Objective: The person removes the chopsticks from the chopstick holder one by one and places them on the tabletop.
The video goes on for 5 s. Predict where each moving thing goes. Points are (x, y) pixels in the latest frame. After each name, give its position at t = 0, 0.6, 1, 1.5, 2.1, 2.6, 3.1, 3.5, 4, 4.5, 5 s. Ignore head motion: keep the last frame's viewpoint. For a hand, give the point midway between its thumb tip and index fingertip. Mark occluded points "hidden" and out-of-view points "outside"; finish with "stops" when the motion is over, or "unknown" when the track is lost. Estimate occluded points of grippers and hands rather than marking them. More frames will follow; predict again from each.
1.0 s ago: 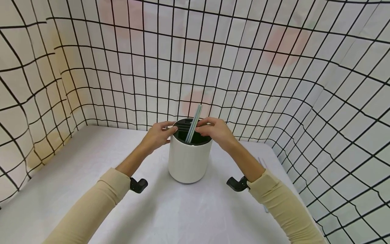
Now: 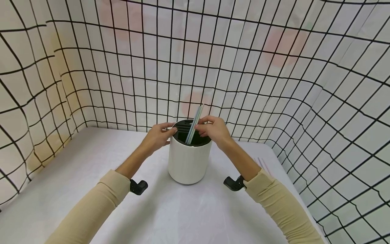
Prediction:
pale green chopstick: (196, 124) (208, 112) (230, 105) (244, 125) (254, 154) (256, 175) (255, 187) stops
right hand: (199, 125) (214, 103) (239, 90) (250, 104) (255, 132) (253, 154) (251, 169) (251, 172) (252, 161) (228, 131) (201, 127)

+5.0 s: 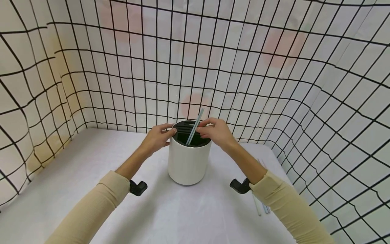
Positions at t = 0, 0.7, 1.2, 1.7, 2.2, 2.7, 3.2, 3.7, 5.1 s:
pale green chopstick: (195, 127) (196, 127) (204, 120) (223, 106) (233, 127) (238, 153) (248, 170) (252, 187) (252, 201)
right hand: (201, 128) (198, 129) (209, 115) (230, 95) (242, 105) (243, 131) (248, 148) (249, 166) (241, 151)

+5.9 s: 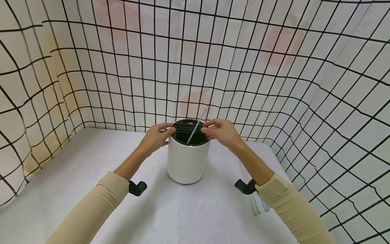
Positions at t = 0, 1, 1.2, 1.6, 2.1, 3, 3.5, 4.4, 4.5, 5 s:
light blue chopstick: (197, 126) (196, 126) (196, 126) (194, 125) (195, 125) (215, 102) (238, 103) (240, 160) (241, 166) (241, 180)
right hand: (205, 129) (198, 130) (197, 130) (197, 129) (196, 130) (222, 93) (242, 93) (240, 144) (240, 149) (239, 164)

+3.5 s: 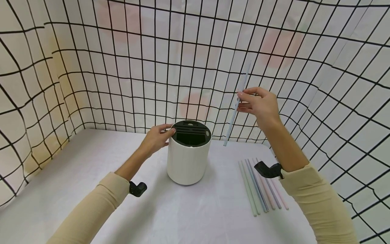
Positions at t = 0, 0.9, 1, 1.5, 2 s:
light blue chopstick: (238, 104) (239, 160) (240, 167) (240, 180) hidden
right hand: (241, 94) (239, 144) (239, 149) (239, 165) unknown

